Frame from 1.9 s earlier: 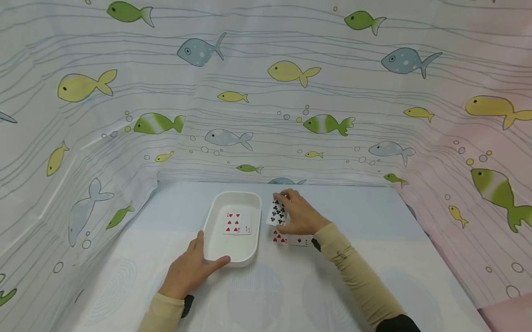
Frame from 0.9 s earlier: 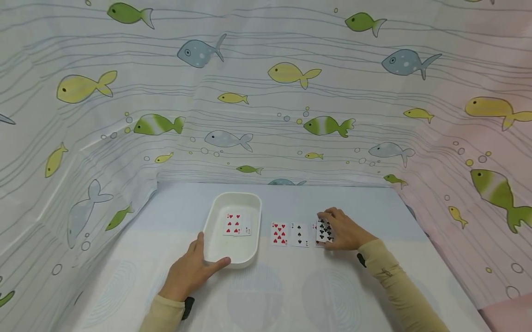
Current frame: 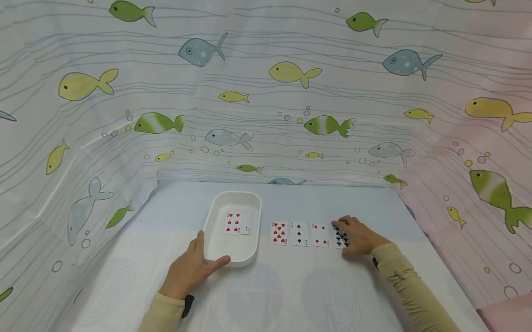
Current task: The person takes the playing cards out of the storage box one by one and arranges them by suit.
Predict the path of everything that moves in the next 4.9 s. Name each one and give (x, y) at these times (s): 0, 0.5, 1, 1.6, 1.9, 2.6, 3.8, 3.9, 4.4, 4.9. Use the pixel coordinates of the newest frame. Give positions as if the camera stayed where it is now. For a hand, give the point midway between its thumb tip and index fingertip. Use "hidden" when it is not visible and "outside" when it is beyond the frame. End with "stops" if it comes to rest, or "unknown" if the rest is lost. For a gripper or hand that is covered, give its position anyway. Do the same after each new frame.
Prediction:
right hand: (334, 238) (333, 236) (310, 220) (272, 208) (252, 205) (226, 208) (222, 221) (222, 221) (225, 217) (234, 219)

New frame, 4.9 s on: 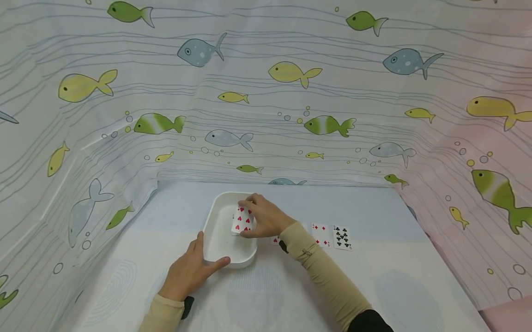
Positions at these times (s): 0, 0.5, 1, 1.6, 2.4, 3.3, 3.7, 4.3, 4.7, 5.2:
six of hearts card: (242, 219) (265, 233) (276, 258) (277, 264) stops
right hand: (234, 220) (255, 233) (266, 257) (268, 266) (260, 232) (230, 211) (227, 219) (228, 224) stops

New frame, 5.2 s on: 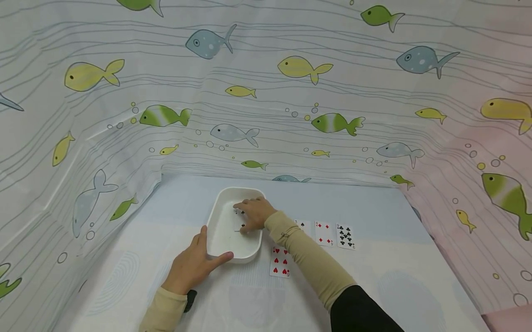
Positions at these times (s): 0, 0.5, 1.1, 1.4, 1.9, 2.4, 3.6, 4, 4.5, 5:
two of spades card: (243, 219) (242, 218) (242, 214) (243, 209) (258, 216) (287, 231) (305, 264) stops
right hand: (231, 219) (231, 218) (231, 211) (232, 207) (246, 215) (274, 231) (295, 263) (291, 258) (265, 222) (247, 206)

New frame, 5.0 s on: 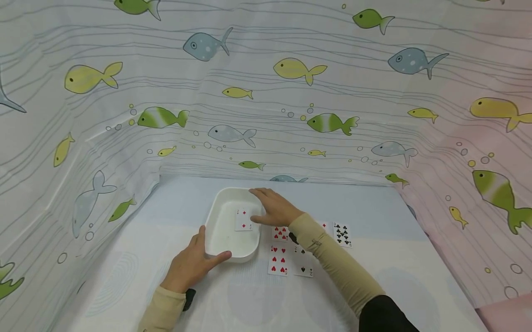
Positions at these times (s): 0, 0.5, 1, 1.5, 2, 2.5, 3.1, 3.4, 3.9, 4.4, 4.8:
two of diamonds card: (244, 219) (244, 219) (244, 219) (244, 219) (243, 219) (243, 219) (243, 215) (243, 213) (248, 207) (260, 211) (279, 220)
right hand: (245, 205) (235, 203) (233, 215) (234, 218) (234, 218) (234, 218) (233, 216) (233, 213) (239, 208) (252, 211) (271, 221)

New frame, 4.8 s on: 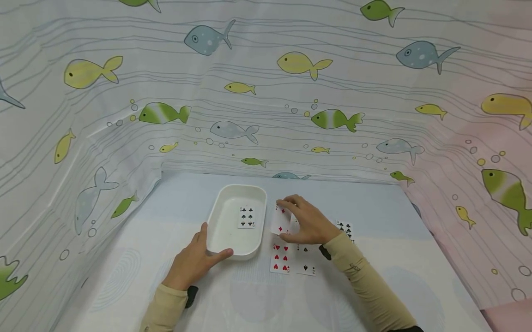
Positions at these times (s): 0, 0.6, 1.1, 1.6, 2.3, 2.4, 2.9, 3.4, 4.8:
two of diamonds card: (282, 219) (316, 233) (326, 253) (328, 258) (327, 262) stops
right hand: (274, 219) (308, 234) (321, 255) (321, 260) (323, 264) (321, 260) (304, 237) (283, 219) (236, 207)

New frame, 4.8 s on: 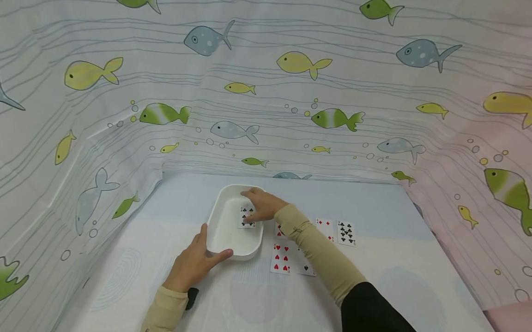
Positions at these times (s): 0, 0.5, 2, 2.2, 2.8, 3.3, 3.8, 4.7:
six of clubs card: (247, 218) (247, 216) (243, 215) (242, 213) (245, 211) (257, 217) (275, 223) (322, 240)
right hand: (237, 208) (238, 215) (235, 215) (233, 213) (237, 211) (247, 217) (264, 224) (315, 241)

